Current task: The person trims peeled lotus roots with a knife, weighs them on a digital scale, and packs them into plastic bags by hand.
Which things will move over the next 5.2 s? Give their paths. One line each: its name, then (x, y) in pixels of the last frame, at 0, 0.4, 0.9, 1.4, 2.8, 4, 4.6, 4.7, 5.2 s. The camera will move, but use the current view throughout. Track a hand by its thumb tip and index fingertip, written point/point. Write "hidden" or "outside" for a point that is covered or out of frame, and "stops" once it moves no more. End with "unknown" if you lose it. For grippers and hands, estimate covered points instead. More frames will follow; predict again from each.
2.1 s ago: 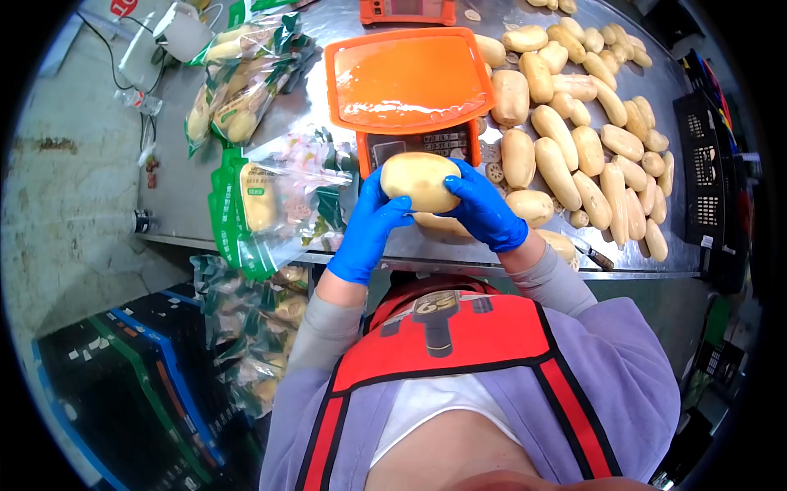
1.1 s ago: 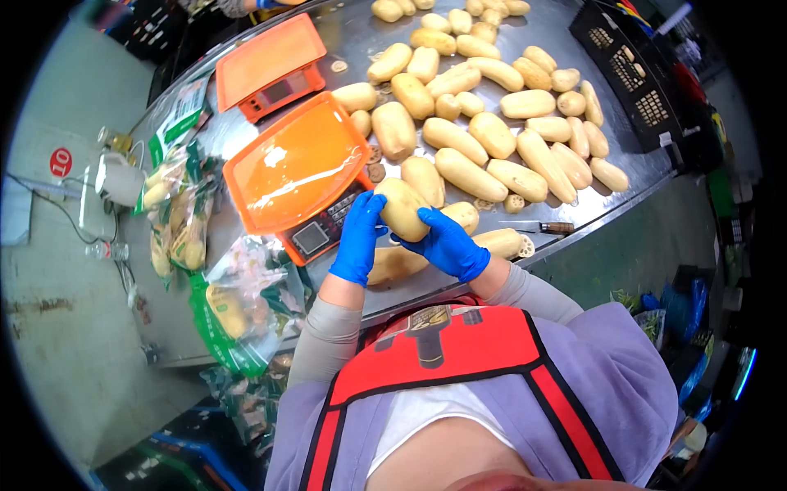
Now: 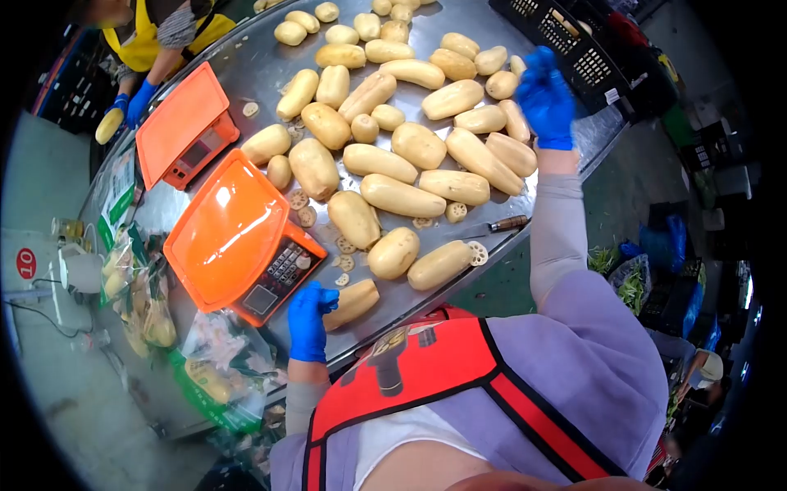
small round lotus root: (387, 117) (387, 117) (366, 121) (324, 263) (270, 366) hidden (225, 221) stops
green and clear printed plastic bag with lotus root: (224, 366) (224, 366) (224, 366) (224, 366) (225, 369) (136, 280) (241, 225) stops
left hand: (318, 290)/(326, 288) (317, 295)/(319, 290) (314, 302)/(299, 279) (344, 288)/(295, 246) (262, 381)/(275, 376) (125, 337)/(122, 314) (285, 275)/(293, 274) (304, 294)/(312, 285) (305, 353)/(312, 345)
right hand: (553, 74)/(539, 58) (413, 134)/(412, 111) (360, 127)/(367, 101) (329, 255)/(316, 240) (254, 361)/(253, 356) (308, 330)/(308, 327) (361, 263)/(356, 261) (360, 231)/(352, 231) (270, 242)/(243, 231)

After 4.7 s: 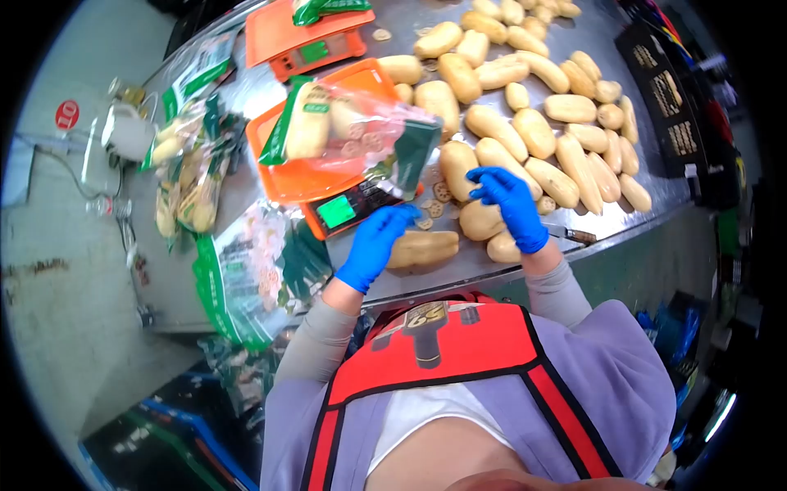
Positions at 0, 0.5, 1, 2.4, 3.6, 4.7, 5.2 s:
small round lotus root: (348, 119) (348, 119) (344, 108) (467, 131) stops
short thick lotus root: hidden hidden hidden hidden (575, 50) (501, 223) (436, 205)
left hand: (405, 217)/(412, 213) (371, 281)/(379, 275) (361, 286)/(367, 282) (374, 264)/(354, 254) (356, 231)/(341, 223) (495, 234)/(511, 203) (409, 205)/(449, 190)
right hand: (485, 179)/(473, 177) (392, 153)/(370, 131) (349, 150)/(345, 121) (559, 38)/(556, 40) (576, 58)/(564, 49) (512, 133)/(511, 115) (508, 228)/(498, 205)

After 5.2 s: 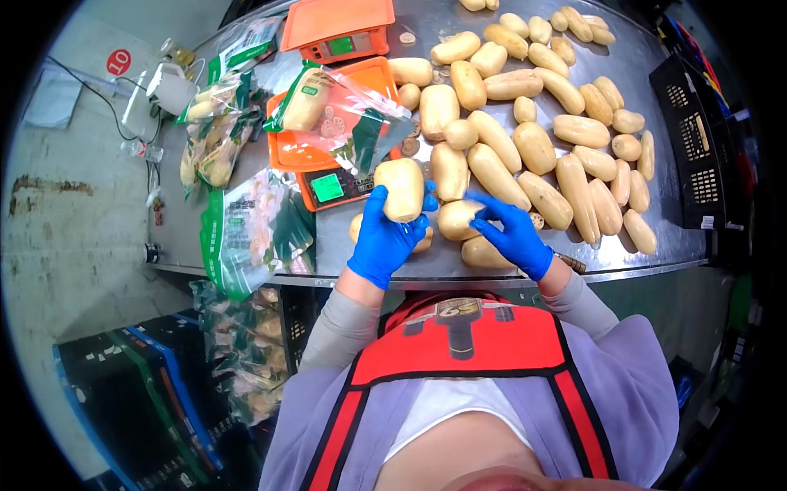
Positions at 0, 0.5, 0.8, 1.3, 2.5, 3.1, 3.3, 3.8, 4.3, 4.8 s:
green and clear printed plastic bag with lotus root: (341, 115) (341, 115) (337, 109) (336, 107) (324, 89) (205, 101) (215, 120) (233, 106) (236, 113) (231, 122)
short thick lotus root: (400, 189) (414, 175) (380, 124) (347, 107) hidden hidden hidden hidden hidden hidden
left hand: (371, 183)/(418, 179) (390, 198)/(404, 213) (349, 159)/(358, 165) (392, 194)/(402, 197) (328, 96)/(332, 79) (177, 101)/(188, 95) (182, 121)/(189, 116) (212, 115)/(190, 112) (223, 114)/(217, 105) (216, 183)/(218, 174)
right hand: (476, 229)/(471, 205) (421, 171)/(412, 164) (381, 126)/(373, 118) (373, 133)/(362, 123) (447, 184)/(442, 173) (477, 186)/(473, 174) (482, 193)/(482, 182) (494, 199)/(494, 187) (601, 197)/(609, 187) (625, 133)/(636, 124)

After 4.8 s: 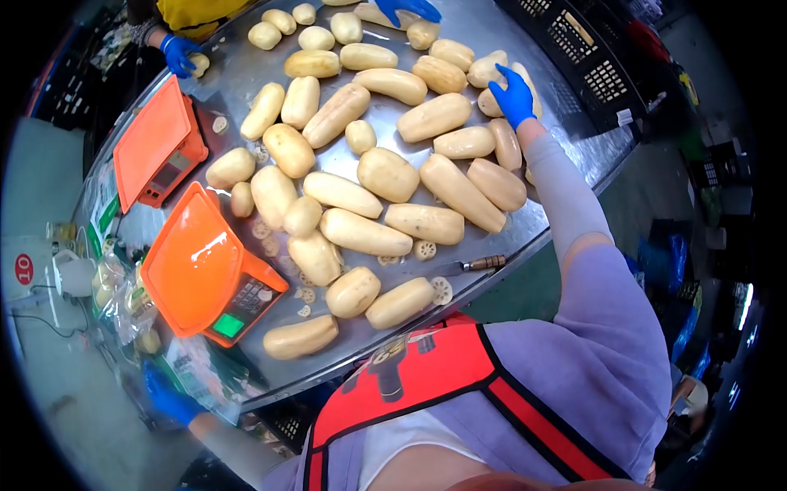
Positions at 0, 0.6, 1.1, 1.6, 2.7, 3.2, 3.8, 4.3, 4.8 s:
tapered pale lotus root: (487, 69) (482, 70) (476, 66) (419, 203) (299, 315) (327, 298) (259, 306) (231, 274) (163, 260)
knife with wooden handle: (464, 266) (464, 266) (464, 266) (464, 266) (475, 256) (394, 341) (488, 210) (462, 269) (458, 262)
left hand: (149, 373)/(146, 362) (192, 371)/(189, 362) (191, 341)/(191, 330) (408, 265)/(402, 212) (310, 320)/(296, 274) (359, 322)/(317, 278) (276, 318)/(249, 268) (211, 290)/(225, 235) (155, 234)/(152, 229)
right hand: (487, 86)/(496, 67) (479, 55)/(506, 55) (465, 63)/(491, 59) (431, 226)/(408, 190) (478, 272)/(481, 260) (403, 355)/(405, 348) (490, 230)/(493, 216) (467, 276)/(469, 271) (509, 245)/(516, 229)

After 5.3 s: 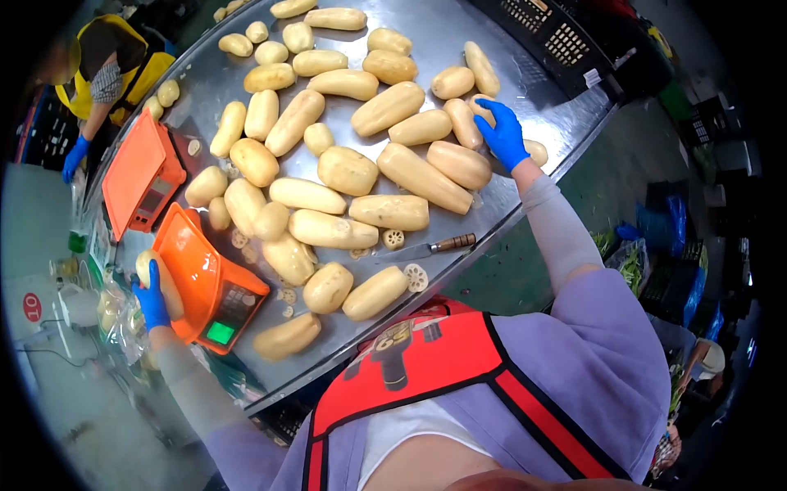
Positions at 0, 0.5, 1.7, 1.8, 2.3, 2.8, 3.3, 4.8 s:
tapered pale lotus root: (159, 284) (159, 284) (162, 296) (162, 297) (160, 303) stops
long pale lotus root: (481, 68) (483, 64) (178, 263) (177, 264) (181, 261) (181, 261) (178, 262) (305, 195)
thick pinkish lotus root: (532, 152) (532, 152) (532, 152) (532, 152) (532, 152) (532, 152) (514, 147) (328, 246)
left hand: (152, 265)/(142, 268) (162, 332)/(146, 334) (186, 299)/(164, 298) (184, 303)/(165, 300) (216, 378)/(208, 379) (205, 355)/(184, 355) (201, 282)/(164, 276) (331, 249)/(312, 223)
right hand: (478, 119)/(482, 102) (476, 73)/(489, 66) (192, 300)/(177, 260) (198, 306)/(180, 269) (346, 210)/(338, 197) (418, 190)/(418, 176) (522, 163)/(531, 127) (348, 244)/(348, 251)

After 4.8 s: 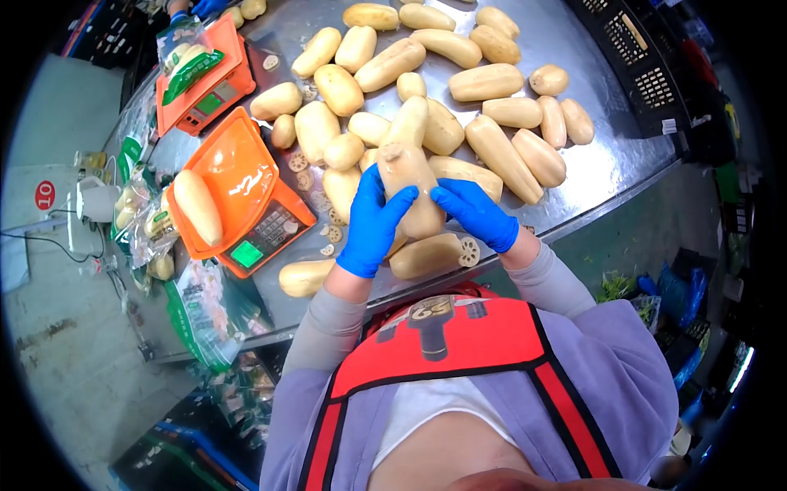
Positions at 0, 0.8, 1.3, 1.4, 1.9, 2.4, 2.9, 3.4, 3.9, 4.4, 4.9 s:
thick pinkish lotus root: (409, 190) (359, 222) (353, 226) (352, 229) (368, 231) (427, 241) (416, 216) (285, 164) (223, 163) stops
knife with wooden handle: (490, 227) (490, 227) (495, 226) (505, 221) (437, 195) (532, 119) (451, 194) (509, 209) (500, 230) hidden hidden
left hand: (417, 193)/(399, 162) (361, 217)/(351, 193) (339, 218)/(350, 197) (348, 221)/(348, 197) (377, 226)/(365, 203) (438, 231)/(433, 212) (436, 224)/(416, 184) (300, 166)/(267, 145) (218, 149)/(188, 142) (189, 292)/(180, 290) (253, 313)/(225, 300)
right hand: (433, 194)/(425, 202) (454, 188)/(450, 185) (505, 231)/(500, 219) (510, 230)/(505, 217) (466, 201)/(432, 189) (527, 137)/(527, 117) (469, 207)/(456, 187) (515, 222)/(510, 202) (503, 241)/(498, 219) (423, 213)/(414, 191) (408, 152)/(417, 118)

